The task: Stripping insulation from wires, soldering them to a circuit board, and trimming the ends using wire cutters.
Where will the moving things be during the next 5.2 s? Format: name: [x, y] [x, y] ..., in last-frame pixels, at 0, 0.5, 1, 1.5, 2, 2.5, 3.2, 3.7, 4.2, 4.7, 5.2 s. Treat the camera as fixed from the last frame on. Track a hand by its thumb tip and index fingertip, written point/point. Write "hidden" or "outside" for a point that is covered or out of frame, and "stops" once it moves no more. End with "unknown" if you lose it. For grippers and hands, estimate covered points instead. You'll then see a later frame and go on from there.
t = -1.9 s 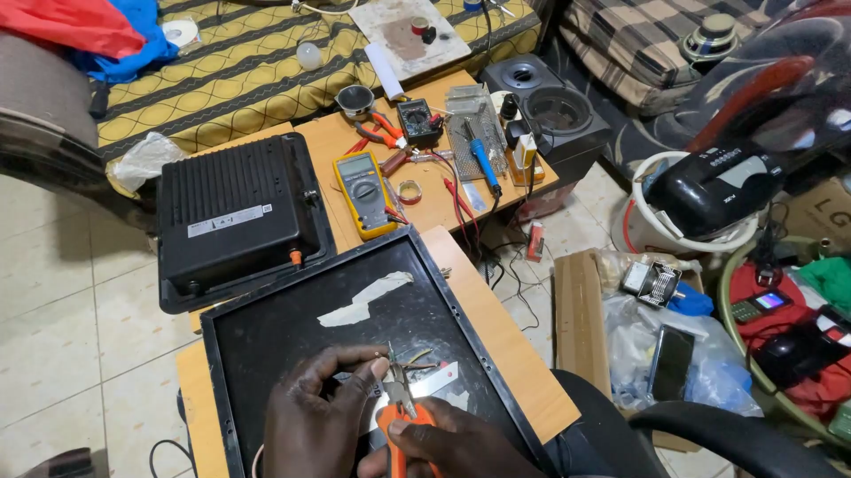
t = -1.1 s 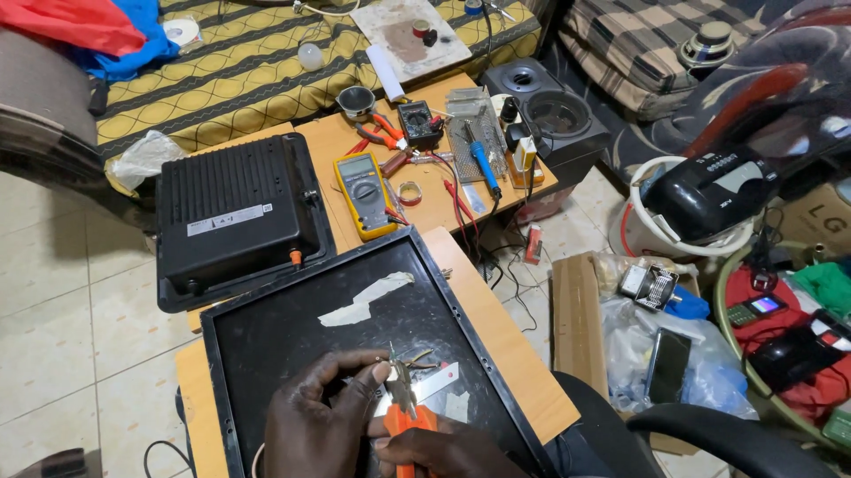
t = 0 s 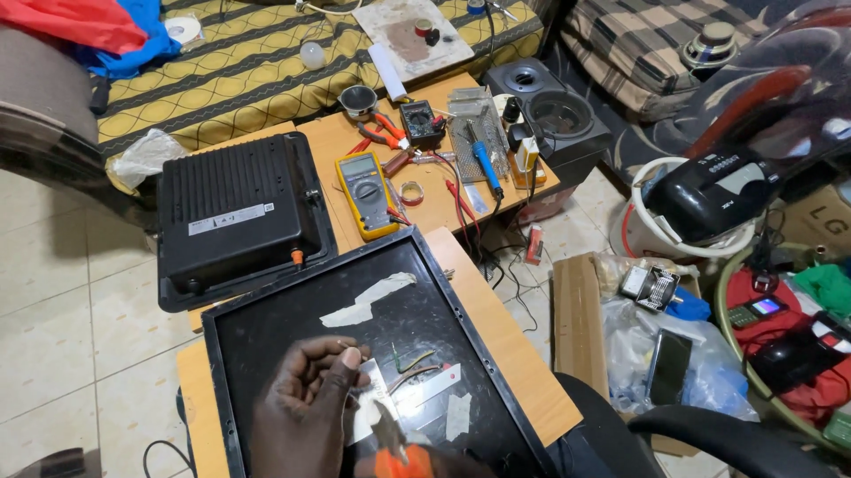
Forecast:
orange-handled wire cutters: [398, 454] [444, 322] [500, 180] [456, 183] [344, 312] [367, 315] stops
flat metal knife blade: [428, 386] [428, 386] [428, 386] [428, 386] [428, 386] [434, 403] [443, 424] [477, 374] [444, 395] [415, 389] [411, 392]
left hand: [351, 355]/[358, 350] [400, 376]/[403, 368] [417, 380]/[399, 360] [409, 397]/[393, 380] [408, 394]/[418, 385] [404, 380]/[411, 374] [417, 387]/[417, 394] [407, 380]/[412, 379] [405, 379]/[404, 375] [381, 386]/[389, 380] [382, 383]/[392, 376]
right hand: [386, 454]/[365, 454] [408, 342]/[412, 312] [476, 172]/[489, 165] [440, 199]/[444, 175] [360, 348]/[327, 284] [452, 398]/[446, 384] [458, 413]/[476, 413] [500, 385]/[493, 381] [455, 406]/[457, 404] [430, 408]/[423, 380] [423, 409]/[416, 380]

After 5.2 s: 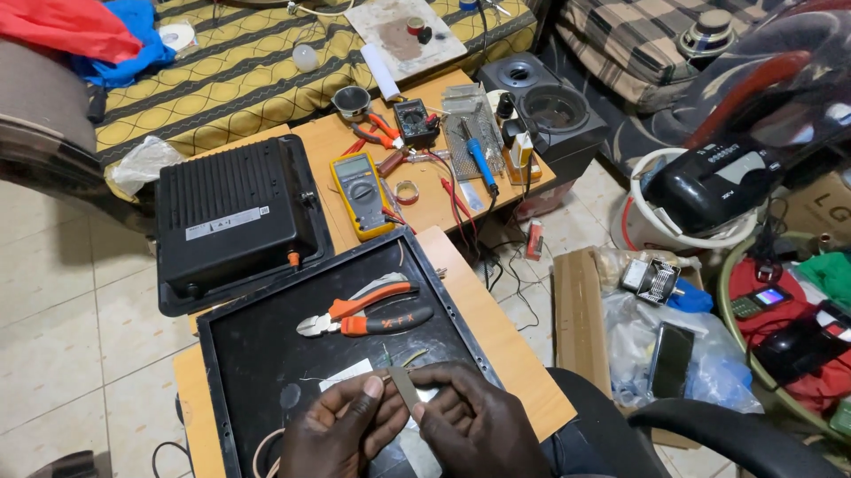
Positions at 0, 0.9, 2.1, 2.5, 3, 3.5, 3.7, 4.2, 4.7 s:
flat metal knife blade: [406, 390] [405, 393] [396, 383] [391, 381] [383, 373] [380, 371] [378, 370] [407, 351] [410, 339]
left hand: [377, 383]/[388, 375] [371, 378]/[389, 375] [369, 379]/[379, 378] [371, 380]/[382, 384] [371, 387]/[379, 387] [373, 393]/[379, 388] [367, 390]/[381, 389] [371, 383]/[390, 380] [381, 369]/[397, 359]
right hand: [418, 407]/[411, 379] [422, 410]/[413, 385] [409, 402]/[403, 380] [407, 394]/[398, 373] [397, 381]/[387, 363] [395, 381]/[381, 362] [394, 378]/[378, 357] [422, 364]/[418, 347] [422, 377]/[408, 365]

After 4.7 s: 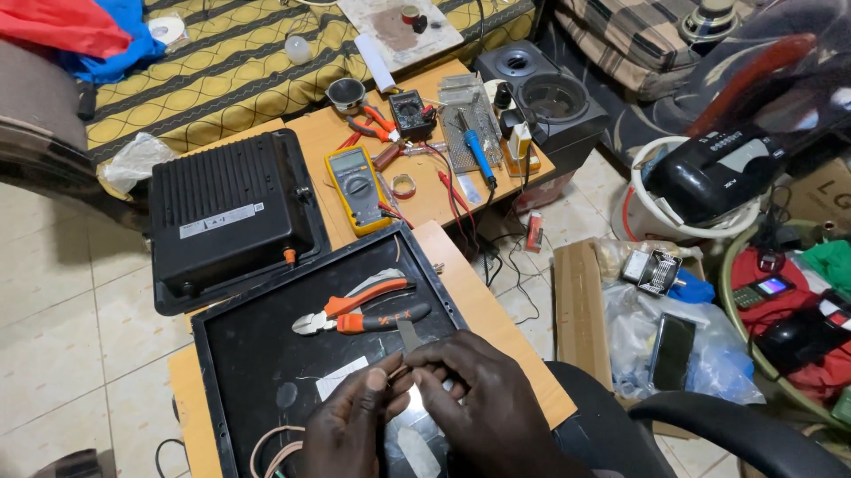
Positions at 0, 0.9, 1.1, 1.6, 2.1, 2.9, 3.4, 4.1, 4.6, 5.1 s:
flat metal knife blade: [410, 337] [416, 330] [428, 331] [411, 355] [414, 353] [403, 355] [411, 355] [417, 362] [410, 358] [422, 361]
short insulated wire leads: [398, 370] [408, 360] [410, 357] [414, 352] [409, 350] [409, 349] [414, 351] stops
left hand: [380, 368]/[397, 357] [412, 361]/[413, 353] [411, 361]/[411, 352] [414, 363]/[416, 351] [417, 356]/[417, 350] [414, 357]/[417, 349] [409, 362]/[414, 355] [414, 366]/[412, 362] stops
right hand: [422, 376]/[408, 363] [424, 360]/[414, 349] [426, 365]/[418, 347] [436, 370]/[433, 353] [442, 359]/[441, 350] [434, 362]/[432, 346] [436, 375]/[434, 354] [438, 380]/[435, 362] [433, 375]/[433, 368] [439, 382]/[438, 373]

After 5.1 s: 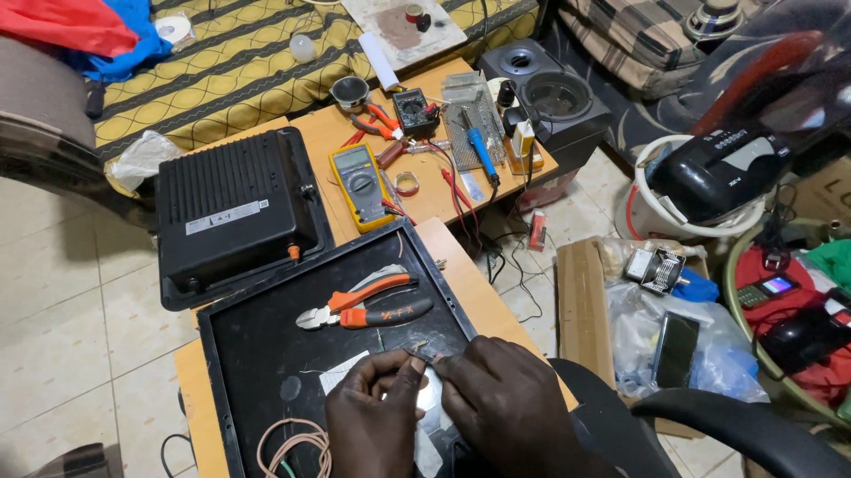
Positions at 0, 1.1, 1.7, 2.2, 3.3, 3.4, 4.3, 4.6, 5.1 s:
flat metal knife blade: [424, 356] [413, 347] [411, 319] [412, 321] [418, 313] [422, 304] [449, 281] [415, 344] [429, 445]
short insulated wire leads: [419, 349] [412, 359] [410, 356] [413, 357] [420, 354] [422, 353] [409, 360] [409, 360] [397, 374]
left hand: [420, 362]/[415, 356] [399, 357]/[416, 363] [397, 362]/[416, 357] [402, 365]/[420, 359] [404, 365]/[418, 362] [400, 363]/[410, 358] [329, 359]/[325, 356] [319, 356]/[314, 362] [395, 390]/[398, 369]
right hand: [440, 376]/[440, 367] [422, 369]/[416, 358] [417, 360]/[411, 343] [417, 355]/[415, 352] [428, 345]/[426, 343] [429, 343]/[427, 340] [459, 308]/[459, 302] [441, 360]/[436, 352] [419, 383]/[390, 361]

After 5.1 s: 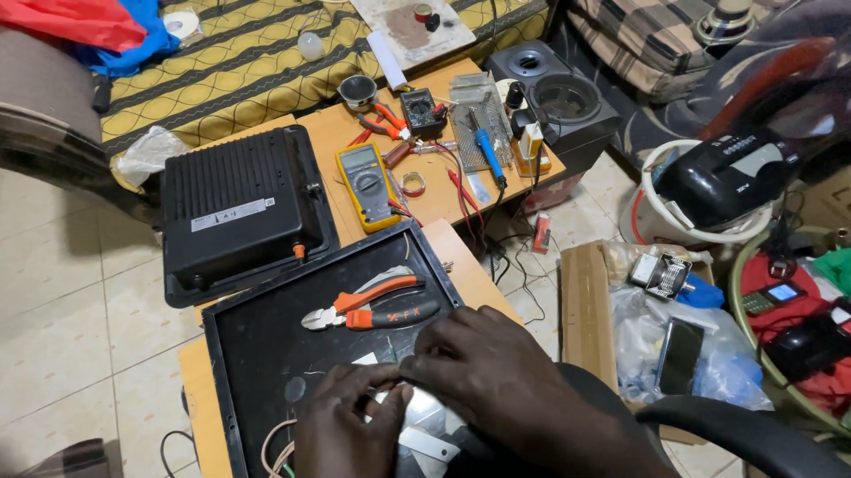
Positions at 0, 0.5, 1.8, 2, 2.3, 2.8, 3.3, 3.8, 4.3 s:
short insulated wire leads: [403, 377] [422, 367] [428, 361] [424, 365] [426, 362] [431, 362] [428, 364] [426, 361] [421, 362]
left hand: [400, 392]/[403, 371] [419, 380]/[418, 369] [417, 377]/[419, 370] [418, 375]/[417, 367] [420, 375]/[420, 368] [422, 372]/[422, 366] [421, 372]/[422, 365] [421, 383]/[418, 361] [327, 365]/[325, 346]
right hand: [426, 386]/[397, 363] [427, 374]/[422, 356] [444, 343]/[457, 359] [441, 369]/[424, 353] [434, 369]/[432, 358] [444, 349]/[458, 348] [434, 363]/[432, 348] [467, 300]/[459, 296] [490, 178]/[512, 158]

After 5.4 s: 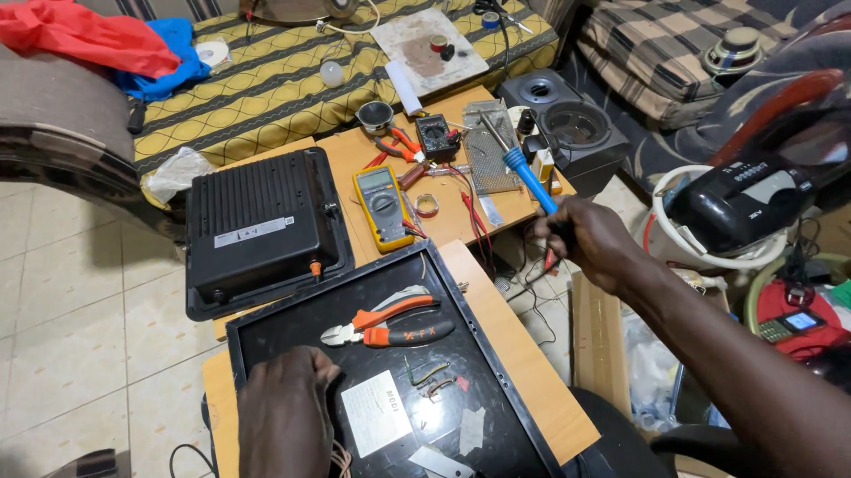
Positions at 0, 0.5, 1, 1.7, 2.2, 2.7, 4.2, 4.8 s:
blue soldering iron: [521, 167] [538, 307] [551, 323] [536, 341] [527, 342] [522, 344] [521, 344] [523, 334]
thin piece of solder wire: hidden [400, 383] [434, 405] [449, 411] [447, 410] [445, 410] [446, 407] [440, 394]
left hand: [319, 371]/[332, 376] [383, 391]/[380, 383] [431, 413]/[424, 413] [448, 430]/[446, 421] [448, 433]/[446, 424] [449, 436]/[445, 421] [446, 431]/[448, 424] [443, 425]/[443, 416]
right hand: [557, 217]/[540, 217] [578, 289]/[563, 293] [589, 317]/[567, 305] [568, 328]/[547, 311] [560, 327]/[540, 312] [556, 332]/[536, 313] [555, 331]/[535, 313] [557, 327]/[539, 308]

